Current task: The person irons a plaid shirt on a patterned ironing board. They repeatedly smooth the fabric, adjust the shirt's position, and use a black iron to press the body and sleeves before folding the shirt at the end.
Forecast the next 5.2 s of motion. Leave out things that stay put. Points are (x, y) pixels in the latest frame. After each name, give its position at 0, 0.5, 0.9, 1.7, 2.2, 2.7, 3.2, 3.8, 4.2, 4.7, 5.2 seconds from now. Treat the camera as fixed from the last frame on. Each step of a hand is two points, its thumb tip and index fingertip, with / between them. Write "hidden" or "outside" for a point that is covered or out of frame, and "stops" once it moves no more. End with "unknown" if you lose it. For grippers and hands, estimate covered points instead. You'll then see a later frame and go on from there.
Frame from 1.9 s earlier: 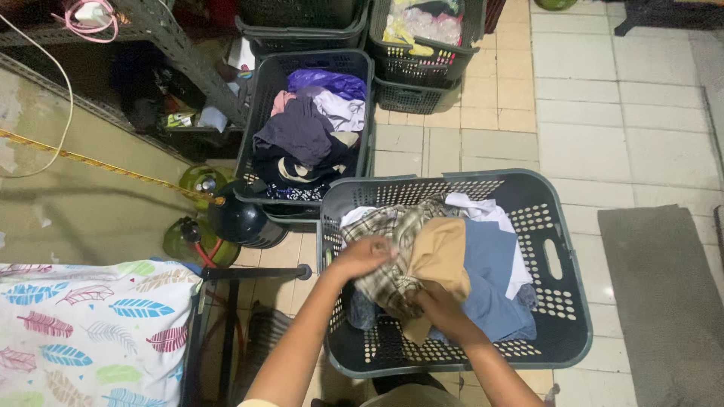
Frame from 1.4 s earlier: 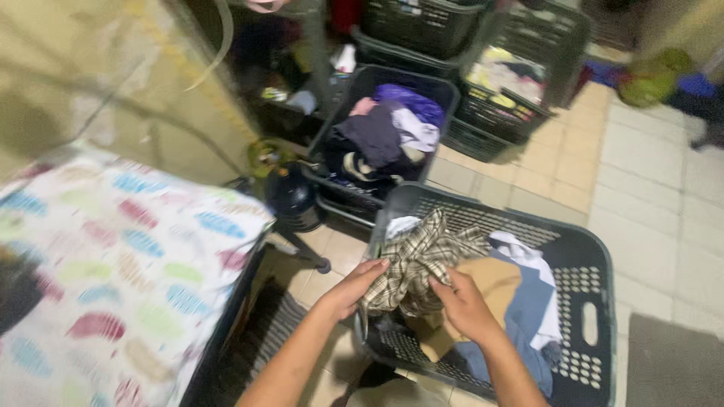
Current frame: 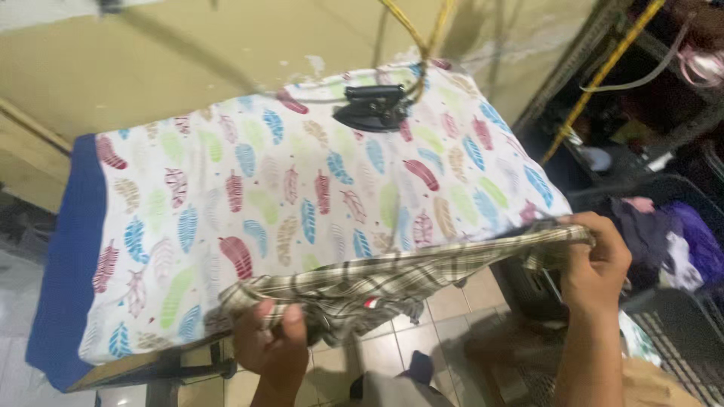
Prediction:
plaid shirt: (379, 288) (297, 230) (287, 246) (286, 258) (288, 256) (288, 262) (281, 273) (276, 274) (275, 269) (273, 270) (274, 263)
black iron: (372, 110) (372, 110) (372, 110) (372, 110) (372, 110) (356, 147) (312, 172) (323, 199) (321, 182) (314, 214) (292, 188)
left hand: (287, 310)/(271, 310) (204, 230)/(191, 227) (215, 216)/(188, 201) (273, 210)/(262, 195) (272, 214)/(259, 197) (274, 215)/(262, 199) (269, 221)/(251, 203) (258, 222)/(236, 201) (255, 221)/(236, 201) stops
right hand: (574, 233)/(567, 225) (458, 146)/(466, 135) (333, 142)/(336, 122) (314, 188)/(318, 170) (327, 163)/(327, 156) (341, 124)/(358, 126) (286, 159)/(315, 160) (306, 205)/(328, 191) (295, 164)/(324, 171) (297, 219)/(318, 203) (266, 173)/(296, 173)

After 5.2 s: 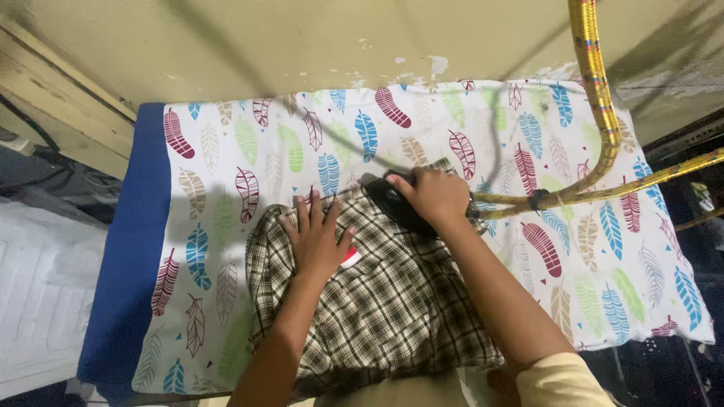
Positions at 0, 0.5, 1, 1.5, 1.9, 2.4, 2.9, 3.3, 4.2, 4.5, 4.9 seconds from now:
black iron: (407, 201) (390, 191) (394, 202) (449, 194) (453, 220) (436, 245) (435, 192) (413, 211) (416, 237) (448, 241) (460, 189)
left hand: (352, 229)/(334, 202) (350, 230)/(337, 204) (349, 230)/(338, 205) (350, 232)/(338, 206) (348, 233)/(341, 209) (348, 232)/(336, 210) (347, 237)/(336, 209) (348, 231)/(334, 207) (348, 229)/(341, 203) (348, 228)/(342, 202) (371, 233)/(368, 200)
right hand: (390, 184)/(418, 186) (364, 179)/(397, 172) (370, 203)/(408, 187) (430, 174)/(463, 176) (440, 230)/(450, 202) (416, 258)/(436, 227) (413, 180)/(440, 174) (397, 222)/(414, 196) (396, 243)/(407, 216) (434, 253)/(445, 224) (437, 169)/(463, 167)

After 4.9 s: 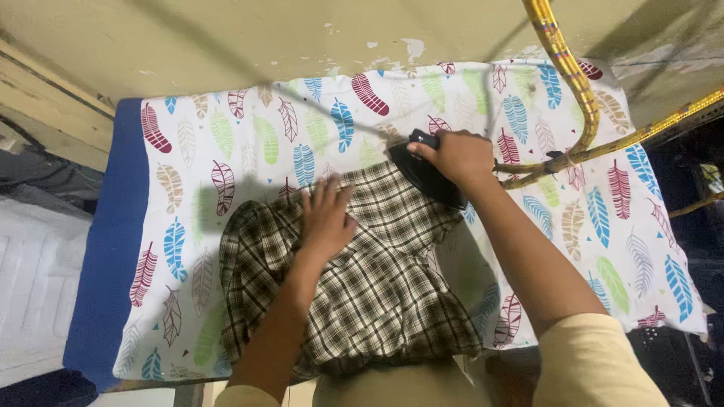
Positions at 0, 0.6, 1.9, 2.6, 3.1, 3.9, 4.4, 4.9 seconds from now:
plaid shirt: (353, 283) (349, 278) (331, 255) (333, 266) (324, 267) (374, 227) (376, 257) (405, 262)
black iron: (432, 170) (422, 212) (518, 89) stops
left hand: (349, 218)/(344, 184) (361, 213)/(353, 186) (414, 221)/(397, 194) (212, 325)/(204, 312) (259, 307)/(256, 298) (301, 133)/(272, 116) (301, 249)/(290, 239) (355, 286)/(352, 263)
right hand: (408, 150)/(438, 147) (404, 228)/(429, 207) (487, 112)/(490, 91) (342, 212)/(343, 199) (282, 210)/(287, 204) (522, 136)/(533, 126) (443, 195)/(447, 179) (350, 207)/(349, 179)

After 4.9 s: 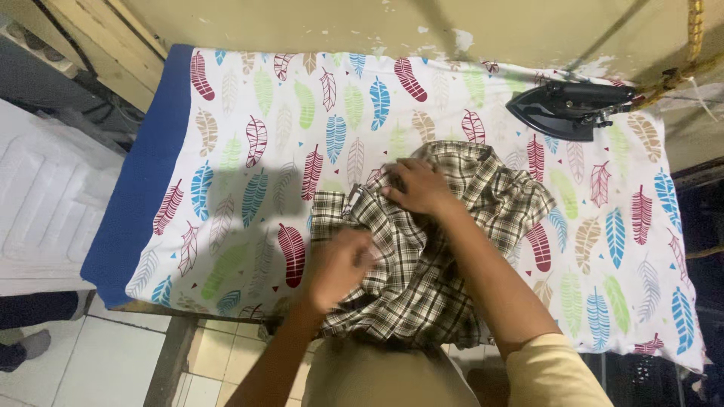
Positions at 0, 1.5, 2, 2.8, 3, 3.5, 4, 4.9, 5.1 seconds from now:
plaid shirt: (424, 249) (432, 247) (434, 249) (433, 235) (433, 236) (425, 241) (419, 240) stops
black iron: (563, 110) (563, 110) (563, 110) (557, 118) (530, 126) (399, 145) (382, 146) (370, 149) (376, 172)
left hand: (374, 261)/(374, 240) (366, 179)/(377, 159) (392, 165)/(386, 144) (353, 173)/(352, 153) (352, 174)/(347, 153) (346, 171)/(345, 151) (326, 189)/(312, 177) (317, 187)/(311, 179) (315, 187)/(314, 175)
right hand: (381, 189)/(383, 163) (407, 188)/(417, 153) (420, 191)/(436, 160) (555, 115)/(584, 104) (528, 121)/(555, 112) (389, 157)/(402, 129) (366, 156)/(384, 136) (349, 142)/(385, 134) (361, 189)/(385, 164)

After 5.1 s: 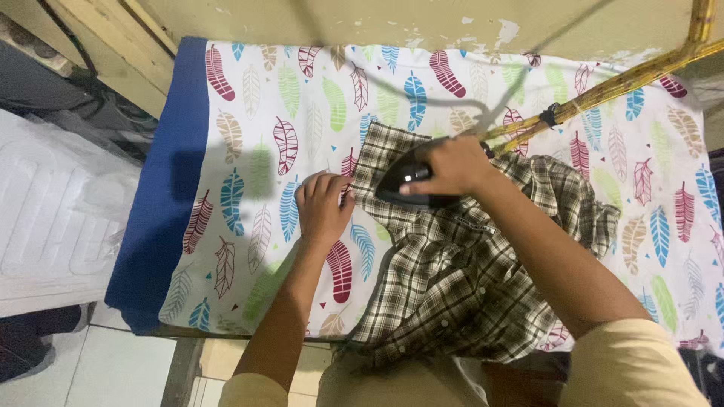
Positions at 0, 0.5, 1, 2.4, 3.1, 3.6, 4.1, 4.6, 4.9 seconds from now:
plaid shirt: (469, 254) (457, 254) (457, 258) (473, 259) (463, 259) (472, 250) (479, 273) (486, 274) (505, 226)
black iron: (421, 177) (411, 197) (428, 170) (410, 206) (496, 111) (589, 92) (630, 112) stops
left hand: (351, 194)/(349, 181) (353, 192)/(345, 189) (351, 198)/(350, 187) (355, 195)/(347, 178) (379, 193)/(364, 174) (434, 177)/(430, 147) (420, 234)/(410, 234) (467, 262)/(461, 269) (427, 253)/(421, 253)
right hand: (406, 197)/(426, 166) (390, 211)/(420, 188) (409, 158)/(442, 148) (391, 247)/(404, 205) (468, 99)/(479, 81) (573, 91)/(591, 70) (554, 302)/(564, 305) (490, 279)/(507, 234) (613, 183)/(594, 137)

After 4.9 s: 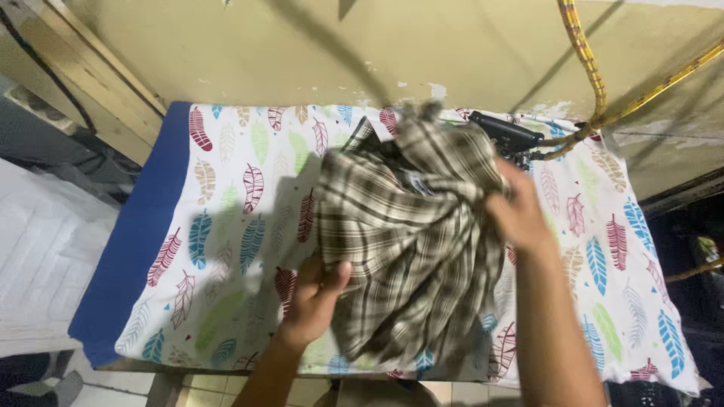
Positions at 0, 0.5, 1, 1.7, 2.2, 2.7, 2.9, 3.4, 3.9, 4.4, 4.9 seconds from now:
plaid shirt: (409, 237) (364, 184) (362, 181) (386, 238) (387, 237) (391, 195) (407, 115) (380, 227) (383, 238) (383, 245) (380, 249)
left hand: (346, 263)/(346, 266) (263, 249)/(272, 247) (251, 247)/(264, 254) (259, 295)/(262, 298) (216, 307)/(224, 321) (230, 146)/(242, 145) (163, 94)/(158, 57) (238, 299)/(244, 263) (255, 313)/(234, 291) (247, 330)/(236, 310) (246, 302)/(228, 291)
right hand: (490, 199)/(470, 163) (430, 193)/(440, 169) (447, 208)/(450, 217) (525, 291)/(533, 295) (555, 313)/(546, 305) (564, 178)/(550, 180) (670, 114)/(654, 114) (566, 271)/(554, 271) (551, 300)/(552, 302) (562, 327)/(562, 327) (539, 301)/(553, 312)

